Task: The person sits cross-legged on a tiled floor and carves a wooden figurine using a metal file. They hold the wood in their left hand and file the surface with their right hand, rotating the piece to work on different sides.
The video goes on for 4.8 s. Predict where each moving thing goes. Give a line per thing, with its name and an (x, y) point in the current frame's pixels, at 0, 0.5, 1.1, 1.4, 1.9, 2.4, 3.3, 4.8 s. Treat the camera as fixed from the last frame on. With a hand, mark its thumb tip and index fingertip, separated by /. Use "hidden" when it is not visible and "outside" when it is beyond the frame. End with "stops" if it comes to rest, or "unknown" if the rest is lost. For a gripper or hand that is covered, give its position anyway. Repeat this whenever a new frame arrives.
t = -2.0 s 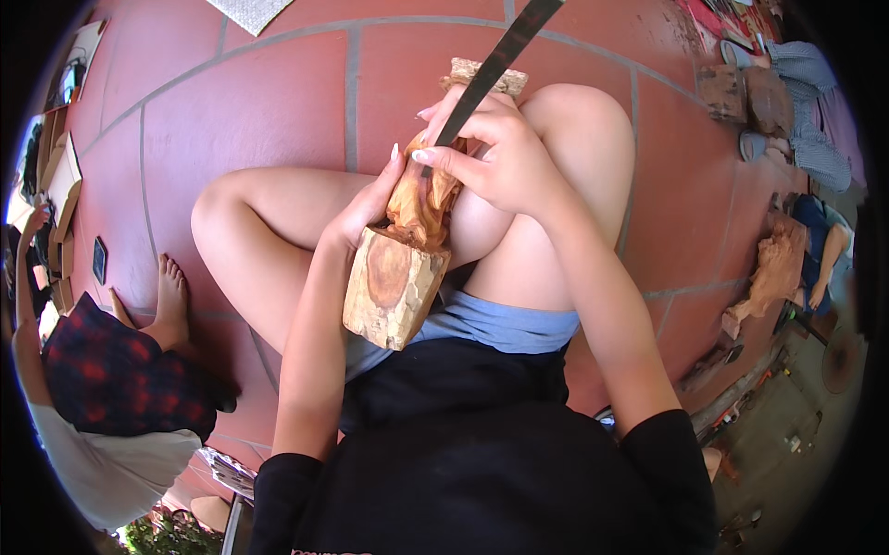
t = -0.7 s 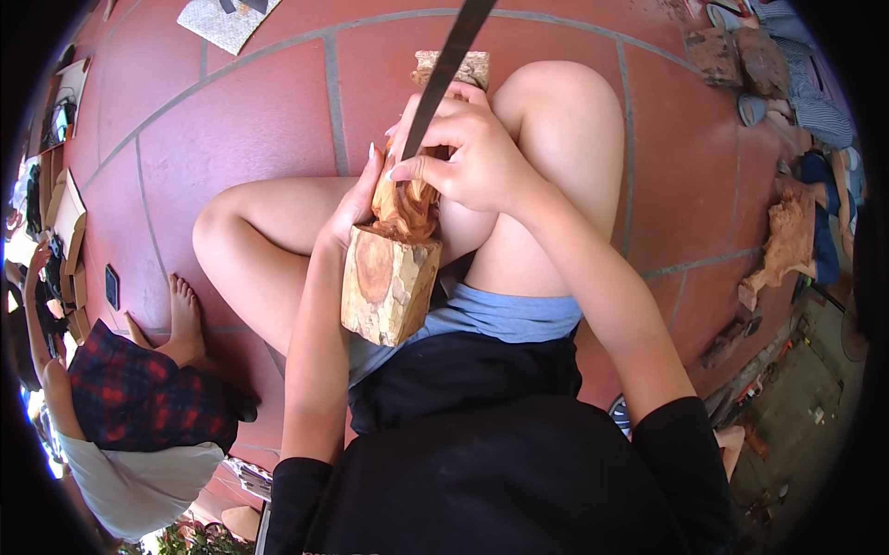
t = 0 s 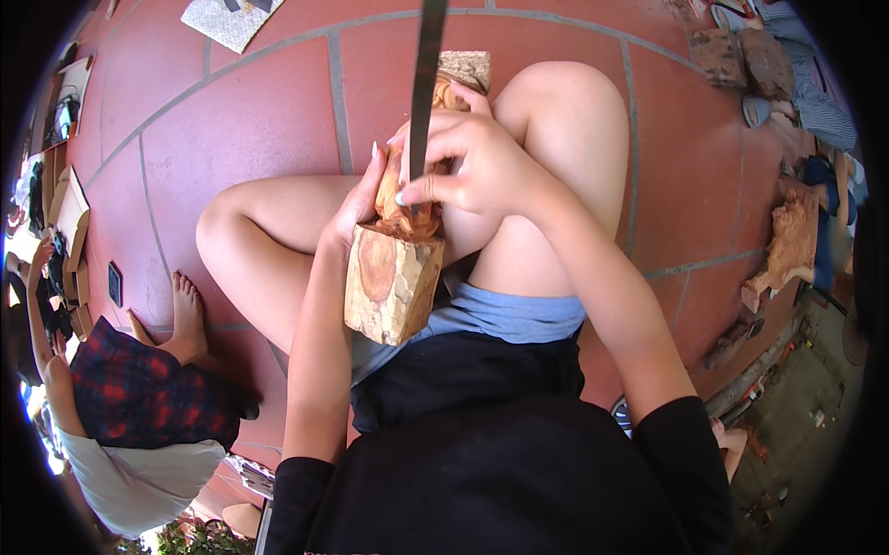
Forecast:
long flat metal file: (424, 90) (404, 80) (417, 80) (428, 65) (410, 73) (438, 62) (417, 64) (467, 64)
right hand: (410, 191)/(417, 178) (403, 184)/(409, 171) (402, 182)/(413, 168) (401, 171)/(409, 158) (402, 171)/(421, 160) (399, 162)/(422, 154) (411, 148)/(426, 140) (415, 160)/(425, 152)

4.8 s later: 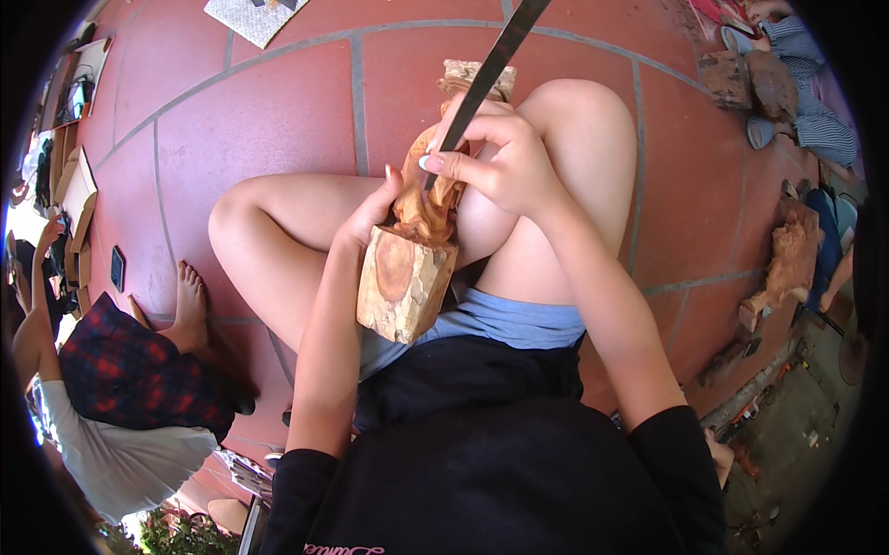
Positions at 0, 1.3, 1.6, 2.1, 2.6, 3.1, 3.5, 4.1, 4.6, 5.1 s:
long flat metal file: (486, 78) (463, 108) (458, 94) (445, 105) (447, 90) (442, 102) (430, 98) (434, 91) (413, 90) (476, 56)
left hand: (391, 162)/(438, 173) (382, 147)/(449, 155) (382, 149)/(447, 155) (380, 152)/(442, 157) (384, 151)/(445, 160) (383, 148)/(446, 161) (383, 147)/(444, 160) stops
right hand: (432, 165)/(442, 158) (415, 192)/(425, 175) (414, 176)/(419, 166) (414, 181)/(426, 167) (410, 176)/(419, 152) (417, 177)/(425, 163) (411, 179)/(426, 163) (411, 162)/(422, 150) (413, 169)/(425, 159) (418, 129)/(436, 122)

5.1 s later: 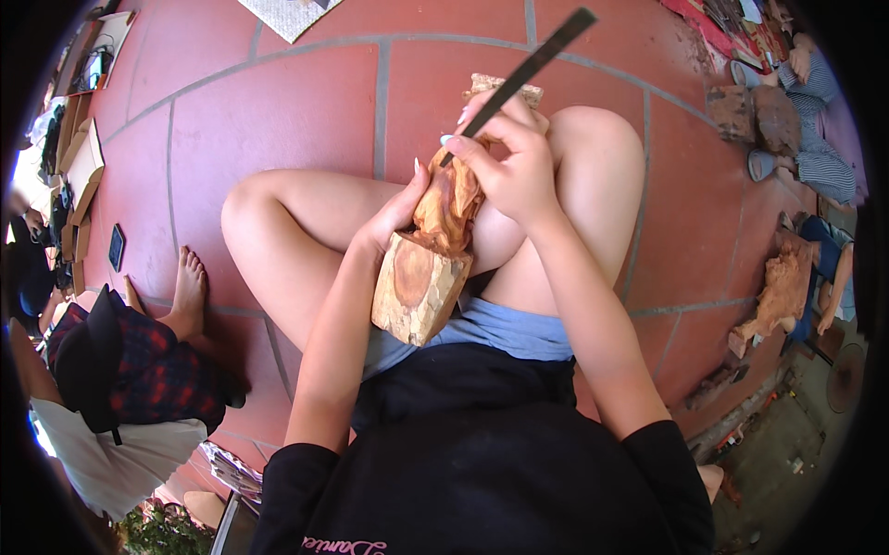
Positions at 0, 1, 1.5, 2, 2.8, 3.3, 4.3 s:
carved wooden figurine: (447, 211) (455, 162) (454, 185) (462, 215) stops
long flat metal file: (514, 83) (682, 88) (597, 82) (510, 82) (490, 85) (488, 86) (503, 77)
left hand: (419, 161)/(462, 182) (419, 189)/(469, 144) (400, 150)/(469, 157) (425, 162)/(482, 187) stops
right hand: (453, 146)/(471, 141) (645, 81)/(635, 72) (548, 119)/(531, 120) (470, 161)/(471, 159) (462, 160)/(463, 157) (462, 155)/(466, 154) (463, 149)/(464, 146)

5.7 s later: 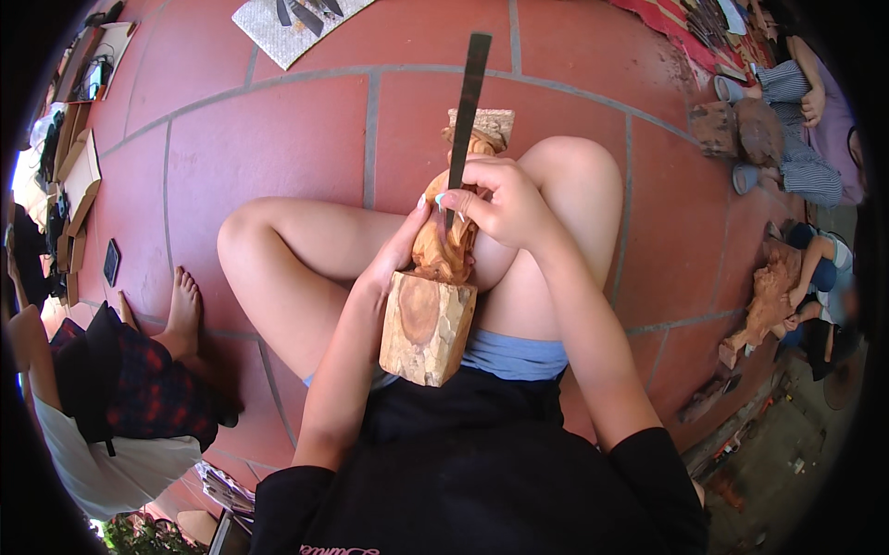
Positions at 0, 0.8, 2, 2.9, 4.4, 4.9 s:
carved wooden figurine: (446, 246) (444, 245) (448, 246) (446, 243) (441, 217) (407, 205)
long flat metal file: (464, 128) (476, 117) (478, 116) (499, 126) (688, 205) (600, 186)
left hand: (419, 199)/(461, 223) (413, 195)/(462, 224) (423, 202)/(458, 222) (407, 194)/(463, 218) (455, 274)/(453, 201) (429, 202)/(390, 188)
right hand: (448, 195)/(447, 193) (447, 187)/(444, 180) (454, 182)/(452, 179) (460, 198)/(456, 195) (677, 189)/(667, 171) (557, 187)/(547, 177)

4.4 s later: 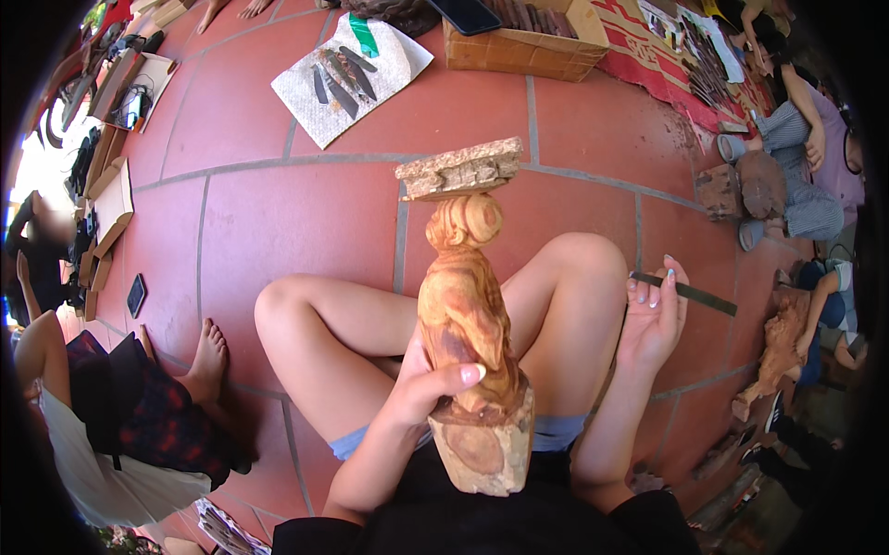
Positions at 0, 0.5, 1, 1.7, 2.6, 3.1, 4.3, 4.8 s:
carved wooden figurine: (465, 319) (436, 303) (461, 307) (489, 323) (489, 324) (492, 327) stops
long flat metal file: (683, 291) (599, 292) (581, 289) (614, 273) (589, 361) (575, 383) (574, 393) (587, 382)
left hand: (475, 370)/(475, 303) (455, 303)/(421, 285) (472, 305)/(449, 295) (464, 287)/(505, 297) (455, 301)/(491, 294) (463, 301)/(493, 305) stops
right hand: (674, 278)/(665, 262) (562, 294)/(555, 285) (535, 284)/(525, 272) (569, 287)/(560, 279) (525, 347)/(522, 345) (515, 345)/(521, 339) (517, 359)/(520, 351) (522, 356)/(520, 349)

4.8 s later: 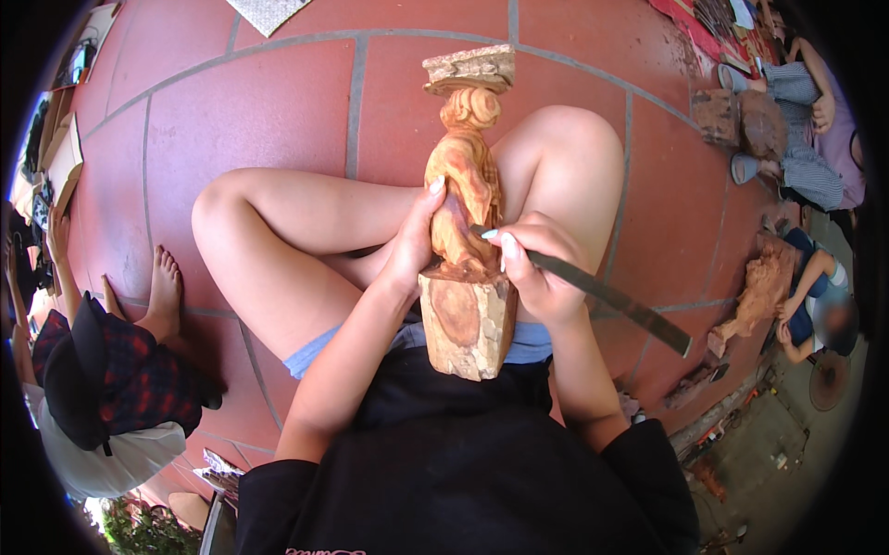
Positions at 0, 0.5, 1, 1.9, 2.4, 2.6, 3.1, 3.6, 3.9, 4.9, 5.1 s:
carved wooden figurine: (465, 215) (463, 214) (460, 214) (463, 214) (460, 215) (460, 214) (461, 214) (476, 218) stops
long flat metal file: (583, 282) (578, 276) (580, 274) (584, 255) (597, 257) (590, 250) (597, 241) (600, 284) (585, 278) (586, 292) (583, 305)
left hand: (431, 176)/(469, 188) (427, 176)/(474, 186) (426, 173)/(475, 182) (421, 173)/(477, 178) (417, 172)/(482, 176) (417, 170)/(474, 171) (416, 170)/(478, 175) (459, 176)/(477, 175) (463, 176)/(476, 173) stops
right hand: (501, 243)/(498, 234) (505, 243)/(499, 238) (512, 245)/(503, 240) (529, 243)/(509, 239) (541, 242)/(520, 240) (535, 240)/(512, 237) (545, 233)/(522, 225) (518, 244)/(523, 225) (510, 228)/(513, 209) (514, 238)/(516, 219) (514, 243)/(516, 225)

